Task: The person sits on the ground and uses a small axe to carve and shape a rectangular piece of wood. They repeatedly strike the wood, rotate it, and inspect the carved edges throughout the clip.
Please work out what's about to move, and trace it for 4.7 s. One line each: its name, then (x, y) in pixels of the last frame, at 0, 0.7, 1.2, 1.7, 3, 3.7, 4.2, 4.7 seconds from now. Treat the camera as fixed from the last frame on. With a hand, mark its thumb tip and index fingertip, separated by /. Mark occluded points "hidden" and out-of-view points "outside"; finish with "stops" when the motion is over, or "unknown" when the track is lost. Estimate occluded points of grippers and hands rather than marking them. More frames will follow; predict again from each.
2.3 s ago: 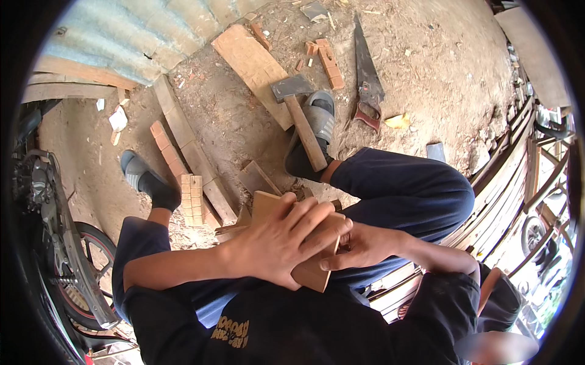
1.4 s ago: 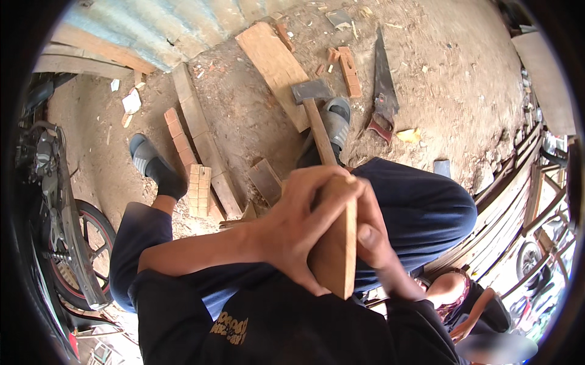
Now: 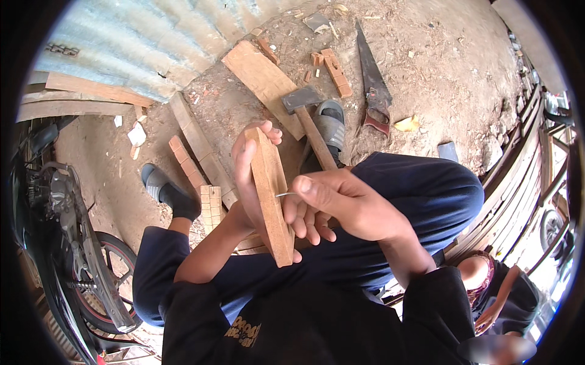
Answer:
square wooden board: (271, 197) (296, 203) (304, 211) (306, 208) (244, 143) stops
small metal nail: (284, 194) hidden hidden hidden (300, 137) (261, 96) (261, 90) (260, 85)
small axe with wooden handle: (308, 122) (308, 122) (308, 122) (308, 122) (308, 122) (308, 122) (320, 93) (336, 97)
left hand: (251, 183)/(257, 131) (301, 250)/(301, 167) (309, 258)/(309, 168) (313, 252)/(314, 174) (296, 142)/(298, 135) (263, 99)/(261, 96) (268, 90)/(265, 90) (259, 90)/(256, 87)
right hand: (296, 181)/(293, 217) (310, 210)/(320, 224) (315, 212)/(314, 229) (321, 212)/(323, 228) (305, 138)/(310, 137) (312, 137)/(331, 120) (318, 108)/(329, 108) (332, 102)/(333, 105)

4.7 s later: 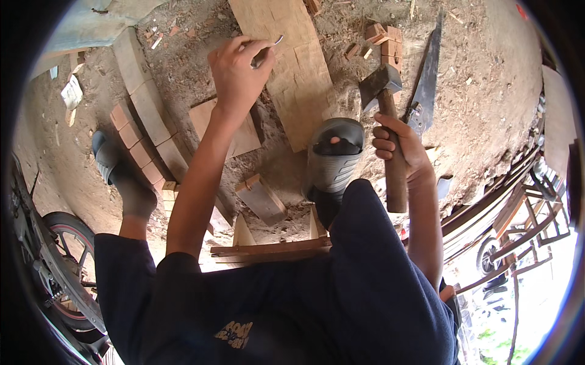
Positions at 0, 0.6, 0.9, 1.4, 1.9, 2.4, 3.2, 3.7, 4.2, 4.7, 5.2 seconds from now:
small metal nail: (277, 41) (279, 25) (280, 26) (283, 30) stops
small axe with wooden handle: (388, 114) (397, 119) (397, 120) (393, 120) (391, 118) (372, 82) (326, 75) (324, 73) stops
left hand: (272, 49)/(269, 43) (272, 28)/(268, 27) (270, 33)/(267, 29) (272, 36)/(269, 32) (272, 37)/(269, 34) (277, 35)/(274, 32) (277, 35)/(274, 30) (277, 36)/(274, 32) (279, 37)/(275, 32) (274, 37)/(271, 33) (275, 37)/(271, 35)
right hand: (379, 115)/(377, 117) (391, 124)/(388, 124) (391, 125)/(388, 125) (384, 128)/(384, 125) (380, 127)/(382, 125) (358, 90)/(367, 89) (319, 89)/(333, 68) (316, 88)/(331, 69) (317, 84)/(331, 64) (316, 87)/(329, 72) (317, 86)/(329, 73)

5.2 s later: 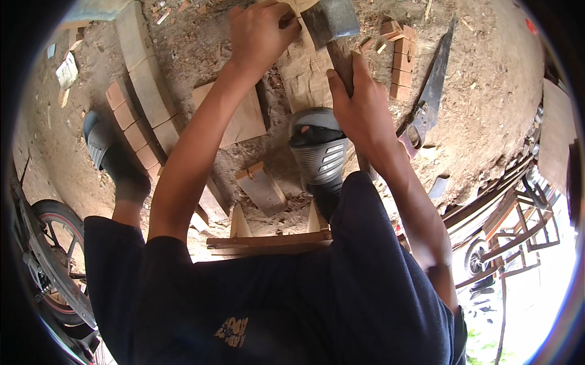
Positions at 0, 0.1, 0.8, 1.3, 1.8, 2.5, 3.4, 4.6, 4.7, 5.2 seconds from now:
square wooden board: (230, 112) (230, 112) (230, 112) (230, 112) (230, 112) (230, 112) (230, 112) (231, 111) (232, 112) (233, 94)
small metal nail: (299, 16) (300, 16) (299, 16) (300, 15) (300, 16) (296, 9) (282, 1) hidden hidden hidden
small axe with wooden handle: (342, 61) (345, 59) (345, 62) (348, 60) (386, 110) (382, 112) (378, 110) (370, 107) stops
left hand: (292, 21)/(287, 19) (291, 21)/(287, 19) (292, 18)/(286, 18) (291, 20)/(287, 17) (290, 18)/(289, 10) (296, 13)/(293, 5) (279, 6)/(288, 5) (178, 71)/(179, 66) (178, 71)/(179, 65) (207, 38)/(201, 29)
right hand: (334, 74)/(346, 63) (336, 73)/(348, 63) (336, 75)/(349, 65) (339, 72)/(350, 70) (383, 104)/(375, 107) (383, 105)/(372, 110) (374, 117)/(368, 122) (255, 131)/(221, 83) (254, 132)/(220, 83) (265, 89)/(268, 79)

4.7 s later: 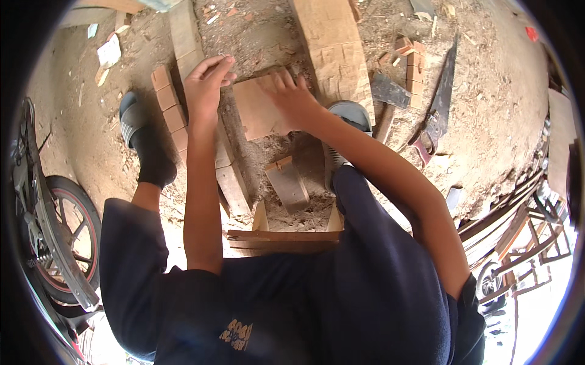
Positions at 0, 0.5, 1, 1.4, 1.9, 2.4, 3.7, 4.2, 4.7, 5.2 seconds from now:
square wooden board: (267, 106) (276, 83) (328, 53) (331, 54) (330, 56) (328, 54) (326, 56) (327, 57) (343, 48) (342, 47)
small axe with wooden handle: (388, 110) (388, 110) (388, 110) (388, 110) (384, 115) (387, 113) (381, 88) (399, 98) (405, 92) (400, 83)
left hand: (228, 58)/(228, 56) (263, 31)/(256, 24) (352, 51)/(351, 47) (349, 53)/(347, 47) (347, 52)/(343, 48) (347, 52)/(346, 50) (351, 55)/(349, 51) (346, 79)/(348, 30) (366, 78)/(364, 25) (368, 76)/(360, 19)
right hand: (284, 129)/(258, 80) (302, 83)/(303, 78) (353, 67)/(360, 63) (387, 92)/(384, 88) (378, 119)/(386, 117) (373, 115)/(394, 109) (372, 87)/(377, 86) (390, 95)/(389, 104) (396, 90)/(397, 88) (389, 78)/(393, 86)

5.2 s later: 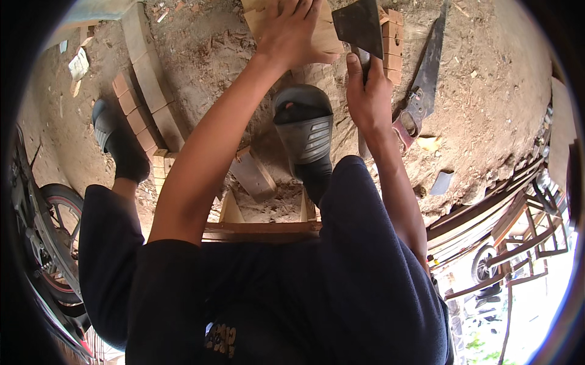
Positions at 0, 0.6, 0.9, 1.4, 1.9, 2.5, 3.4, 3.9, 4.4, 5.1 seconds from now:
square wooden board: (292, 27) (297, 27) (293, 26) (268, 37) (270, 36) (266, 38) (268, 36) (268, 33) (277, 31) (276, 26)
small axe with wooden handle: (361, 62) (358, 56) (370, 61) (346, 72) (291, 76) (288, 70) (299, 57) (298, 63) (312, 55) (314, 52)
left hand: (331, 55)/outside (333, 54)/outside (330, 55)/outside (303, 37)/(283, 0) (282, 51)/(268, 13) (283, 55)/(264, 13) (277, 61)/(271, 27) (277, 58)/(275, 19) (281, 64)/(281, 33) (282, 62)/(277, 40)
right hand: (348, 56)/(358, 65) (350, 54)/(361, 59) (361, 56)/(367, 62) (341, 79)/(355, 65) (292, 87)/(308, 66) (285, 77)/(301, 57) (288, 70)/(307, 52) (294, 70)/(311, 55) (300, 66)/(318, 52) (307, 62)/(320, 51)

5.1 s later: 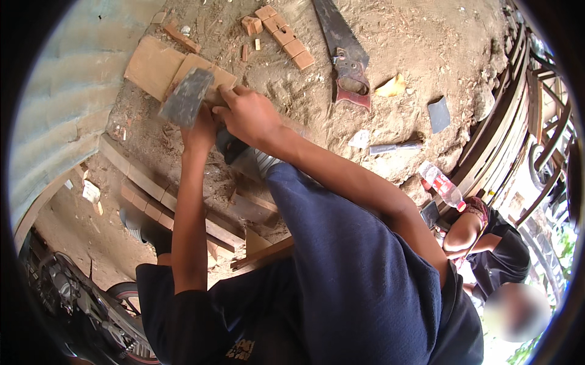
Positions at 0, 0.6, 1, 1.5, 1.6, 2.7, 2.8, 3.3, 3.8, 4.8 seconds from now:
square wooden board: (199, 91) (198, 91) (161, 119) (165, 110) (155, 114) (125, 234) (120, 236) (143, 195) (178, 168) (176, 166)
small axe with wooden handle: (212, 104) (312, 100) (305, 103) stops
short notched wooden block: (255, 208) (255, 208) (255, 208) (255, 208) (255, 208) (231, 197) (220, 175) (214, 146) (204, 137) (197, 149)
left hand: (222, 112)/(209, 98) (223, 96)/(182, 60) (111, 118)/(143, 87) (111, 111)/(136, 81) (106, 115)/(141, 79) (91, 238)/(99, 196) (90, 247)/(97, 200) (124, 192)/(132, 170) (201, 184)/(155, 144) (196, 190)/(164, 141)
right hand: (219, 111)/(226, 94) (300, 112)/(308, 118) (296, 114)/(307, 122) (301, 116)/(311, 121) (305, 120)/(317, 114) (225, 195)/(224, 189) (207, 166)/(211, 177) (200, 126)/(198, 152) (200, 126)/(189, 143) (198, 137)/(189, 152)

